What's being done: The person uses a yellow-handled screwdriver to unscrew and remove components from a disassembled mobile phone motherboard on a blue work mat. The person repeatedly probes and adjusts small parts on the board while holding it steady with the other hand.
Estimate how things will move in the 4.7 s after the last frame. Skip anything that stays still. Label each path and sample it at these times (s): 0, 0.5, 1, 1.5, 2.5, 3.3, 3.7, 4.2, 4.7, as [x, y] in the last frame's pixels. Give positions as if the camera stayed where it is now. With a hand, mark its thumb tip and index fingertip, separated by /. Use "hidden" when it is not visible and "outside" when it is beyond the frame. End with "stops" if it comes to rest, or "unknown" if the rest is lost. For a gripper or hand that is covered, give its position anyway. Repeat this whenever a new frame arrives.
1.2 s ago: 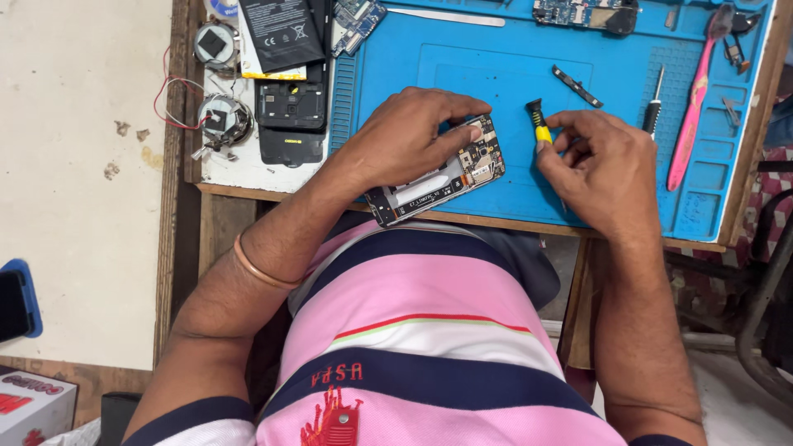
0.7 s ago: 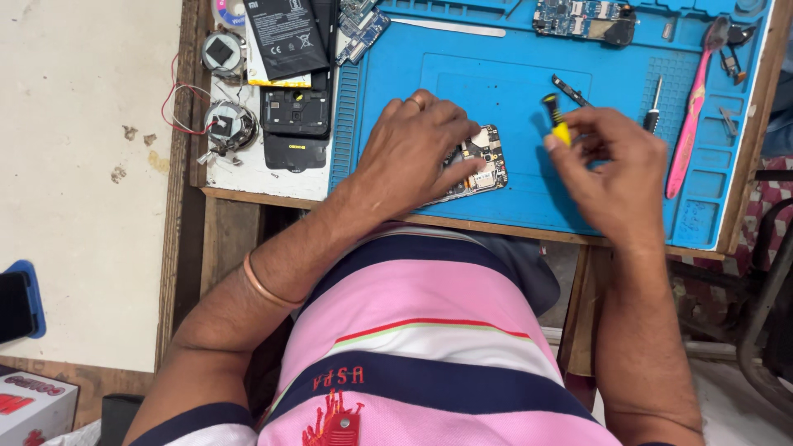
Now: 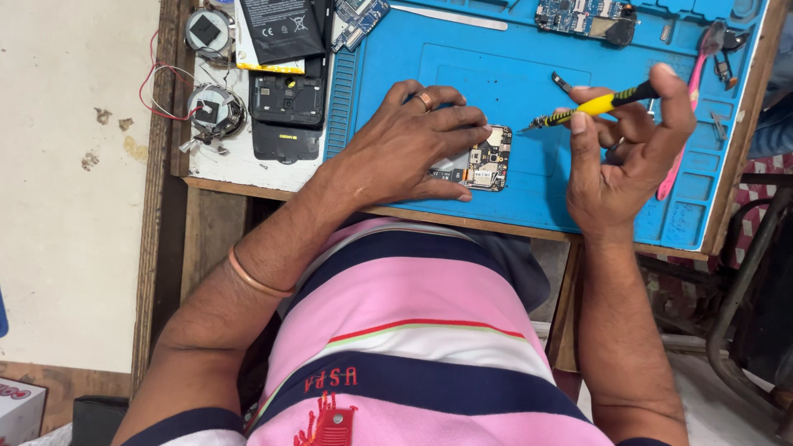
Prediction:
disassembled phone with exposed motherboard: [461, 161] [463, 162] [463, 163] [458, 179] [473, 167] [469, 166] stops
yellow and black screwdriver: [592, 108] [583, 110] [581, 110] [553, 131] [573, 114] [565, 107] [564, 109] [567, 110] [553, 118]
right hand: [577, 112]/[650, 82] [569, 116]/[634, 84] [566, 115]/[631, 84] [532, 130]/[598, 95] [543, 133]/[614, 88] [533, 122]/[609, 82] [532, 121]/[607, 88] [527, 123]/[601, 86] [523, 129]/[598, 93]

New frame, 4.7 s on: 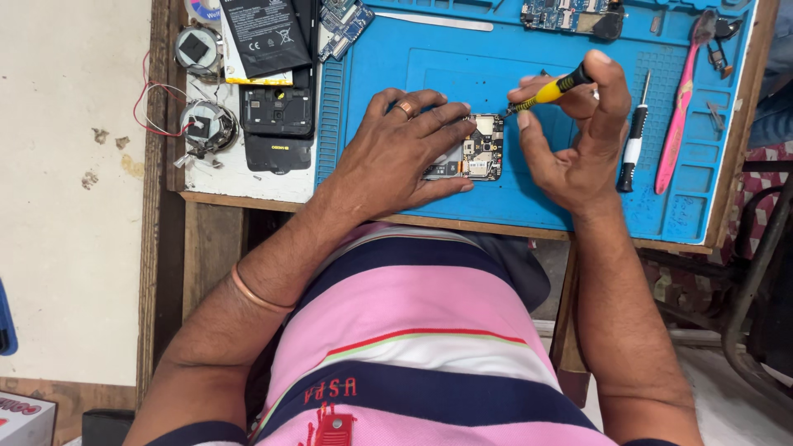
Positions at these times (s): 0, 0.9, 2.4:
yellow and black screwdriver: [548, 93] [584, 78] [546, 87]
right hand: [518, 108]/[594, 60] [545, 101]/[645, 53] [518, 106]/[586, 57]

